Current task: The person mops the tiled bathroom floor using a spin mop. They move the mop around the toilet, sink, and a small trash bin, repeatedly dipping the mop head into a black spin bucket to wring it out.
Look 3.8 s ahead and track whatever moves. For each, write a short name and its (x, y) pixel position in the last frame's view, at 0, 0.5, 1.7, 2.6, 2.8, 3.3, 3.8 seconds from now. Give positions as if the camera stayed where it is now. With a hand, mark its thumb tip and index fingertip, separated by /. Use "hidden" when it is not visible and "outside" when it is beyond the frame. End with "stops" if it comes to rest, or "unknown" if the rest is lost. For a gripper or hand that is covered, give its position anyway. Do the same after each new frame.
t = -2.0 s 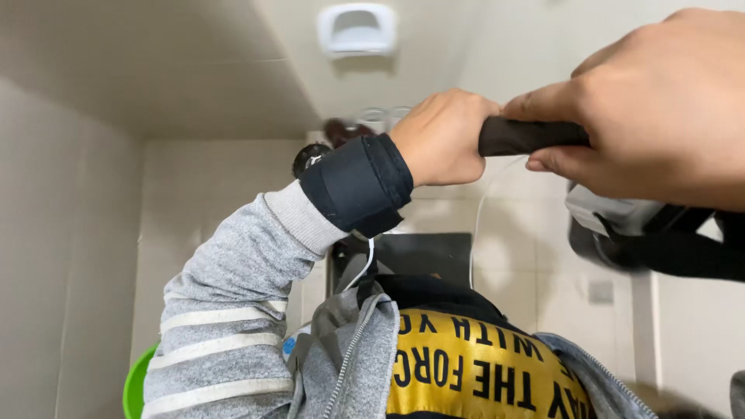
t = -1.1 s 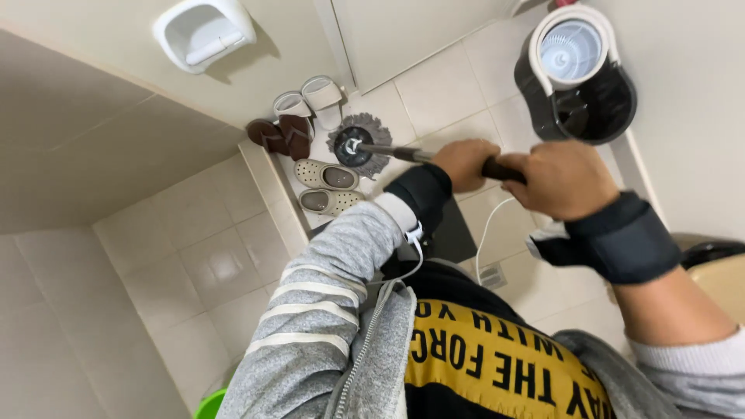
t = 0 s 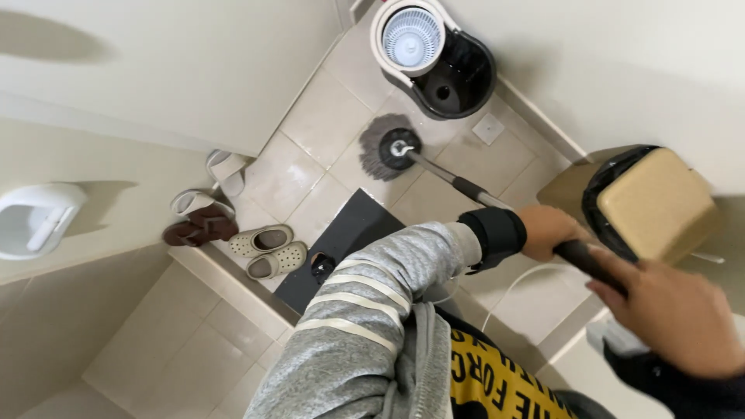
spin mop with gray head and metal handle: (468, 189) (449, 162) (535, 250) (475, 262) (459, 303) (451, 390) (547, 352)
left hand: (556, 253)/(586, 252) (535, 237)/(537, 228) (539, 363)/(546, 373) (429, 318)/(441, 319) (410, 351)/(420, 355) (391, 406)/(392, 409) (473, 360)/(474, 366)
right hand: (591, 285)/(590, 251) (553, 257)/(557, 229) (550, 403)/(579, 387) (407, 368)/(440, 357) (384, 411)/(415, 405) outside (465, 407)/(492, 406)

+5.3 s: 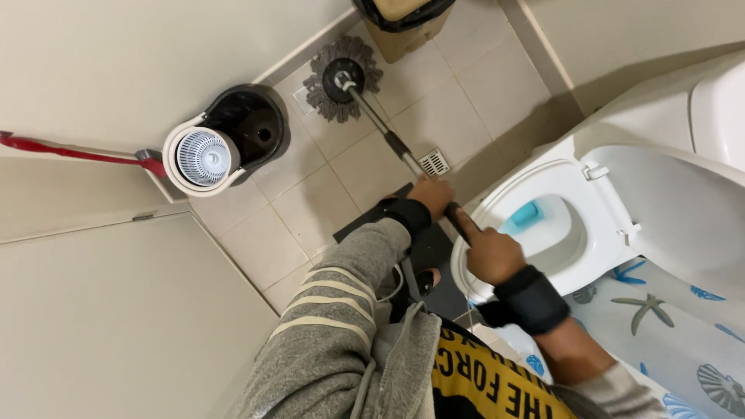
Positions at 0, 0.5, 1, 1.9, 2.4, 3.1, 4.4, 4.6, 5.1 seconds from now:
spin mop with gray head and metal handle: (396, 143) (445, 241) (426, 189) (427, 203) (363, 215) (247, 250) (292, 319) (293, 288) (277, 326)
left hand: (444, 205)/(443, 200) (500, 302)/(502, 298) (472, 253)/(474, 248) (478, 268)/(481, 260) (455, 239)/(452, 228) (340, 222)/(321, 213) (292, 258)/(290, 253) (293, 234)/(293, 229) (285, 244)/(285, 241)
right hand: (473, 255)/(460, 208) (532, 374)/(520, 315) (505, 300)/(488, 258) (502, 327)/(497, 284) (491, 280)/(460, 240) (344, 231)/(318, 228) (295, 211)/(268, 237) (312, 162)/(285, 184) (280, 252)/(246, 260)

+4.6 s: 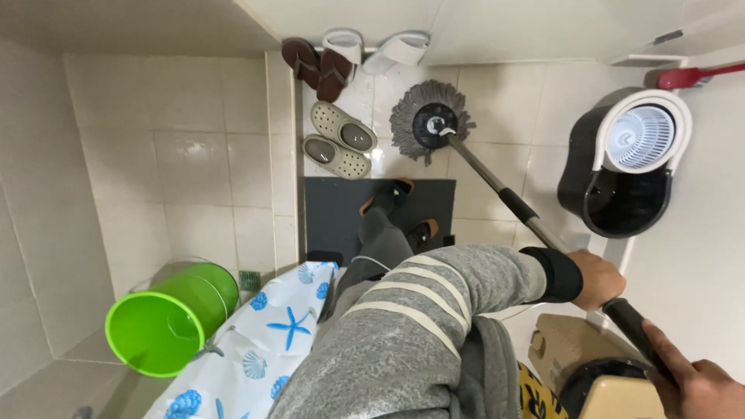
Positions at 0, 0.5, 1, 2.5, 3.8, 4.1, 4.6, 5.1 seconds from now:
spin mop with gray head and metal handle: (516, 205) (521, 198) (473, 177) (573, 309) (548, 303) (564, 288) (532, 337) (527, 384)
left hand: (601, 297)/(601, 295) (591, 273)/(590, 269) (557, 238)/(560, 236) (523, 384)/(519, 380) (468, 312)/(473, 314) (489, 298)/(496, 301) (460, 369)/(462, 378) (448, 383)/(442, 392)
right hand: (652, 372)/(649, 327) (638, 333)/(656, 291) (609, 300)/(606, 251) outside (489, 398)/(513, 388) (507, 374)/(530, 363) outside outside

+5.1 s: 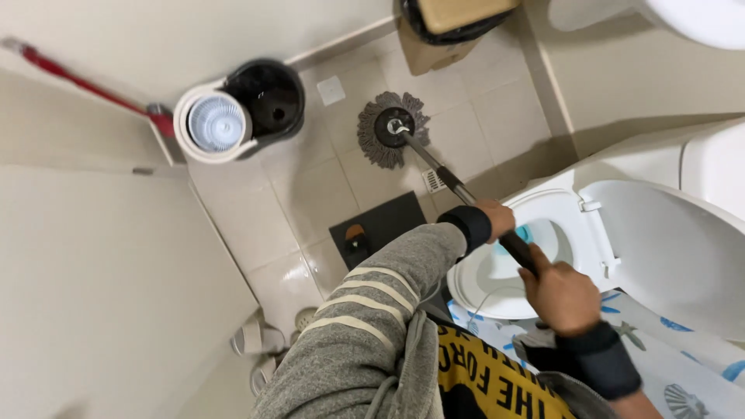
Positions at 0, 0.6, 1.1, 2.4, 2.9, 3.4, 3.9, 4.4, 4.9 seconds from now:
spin mop with gray head and metal handle: (448, 178) (417, 152) (473, 253) (537, 117) (527, 239) (527, 215) (560, 93) (562, 119) (534, 251)
left hand: (488, 232)/(499, 232) (431, 212)/(445, 192) (478, 286)/(483, 285) (507, 206)/(523, 197) (514, 306)/(533, 292) (498, 278)/(510, 274) (530, 163)/(534, 161) (525, 201)/(527, 195) (499, 280)/(504, 273)
right hand: (522, 272)/(532, 242) (440, 256)/(445, 225) (511, 366)/(517, 340) (516, 225)/(527, 195) (540, 340)/(552, 318) (504, 305)/(525, 320) (522, 159)/(537, 176) (528, 211)/(523, 195) (499, 313)/(510, 295)

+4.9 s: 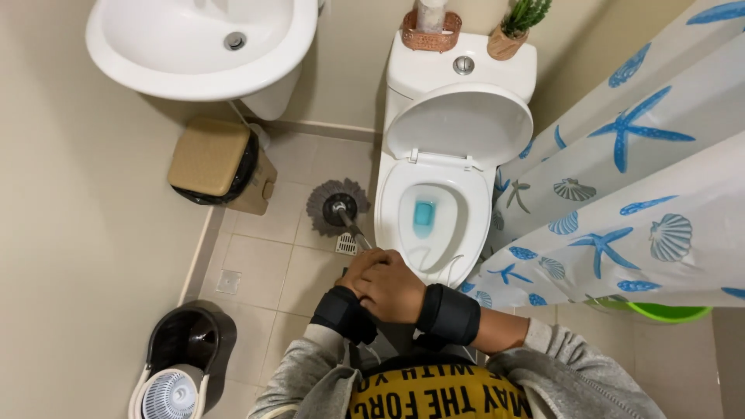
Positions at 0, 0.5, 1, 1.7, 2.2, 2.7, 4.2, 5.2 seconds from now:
spin mop with gray head and metal handle: (360, 239) (346, 211) (311, 147) (339, 199) (345, 233) (301, 169) (324, 207) (268, 255)
left hand: (388, 271)/(388, 263) (381, 243)/(384, 240) (353, 180)/(357, 172) (393, 240)/(399, 230) (405, 274)/(414, 265) (354, 206)/(355, 201) (393, 229)/(395, 223) (352, 250)/(347, 246)
right hand: (362, 303)/(354, 287) (353, 267)/(355, 260) (320, 176)/(318, 170) (395, 247)/(383, 227) (404, 283)/(396, 270) (341, 209)/(336, 201) (388, 225)/(383, 216) (348, 256)/(335, 249)

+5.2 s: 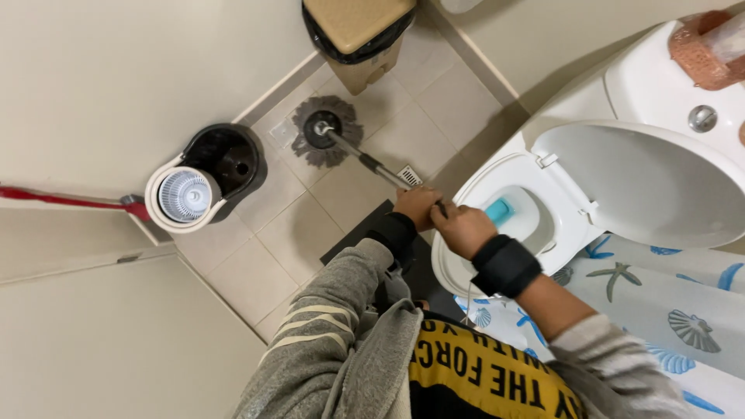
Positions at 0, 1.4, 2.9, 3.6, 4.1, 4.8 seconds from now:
spin mop with gray head and metal handle: (369, 162) (466, 170) (465, 202) (464, 106) (469, 178) (461, 171)
left hand: (441, 213)/(438, 206) (476, 226)/(482, 221) (456, 237)/(460, 234) (450, 137)/(447, 144) (456, 222)/(467, 212) (423, 196)/(425, 201)
right hand: (445, 225)/(437, 208) (482, 241)/(490, 216) (447, 271)/(459, 259) (418, 173)/(419, 153) (448, 246)/(450, 231) (384, 229)/(394, 225)

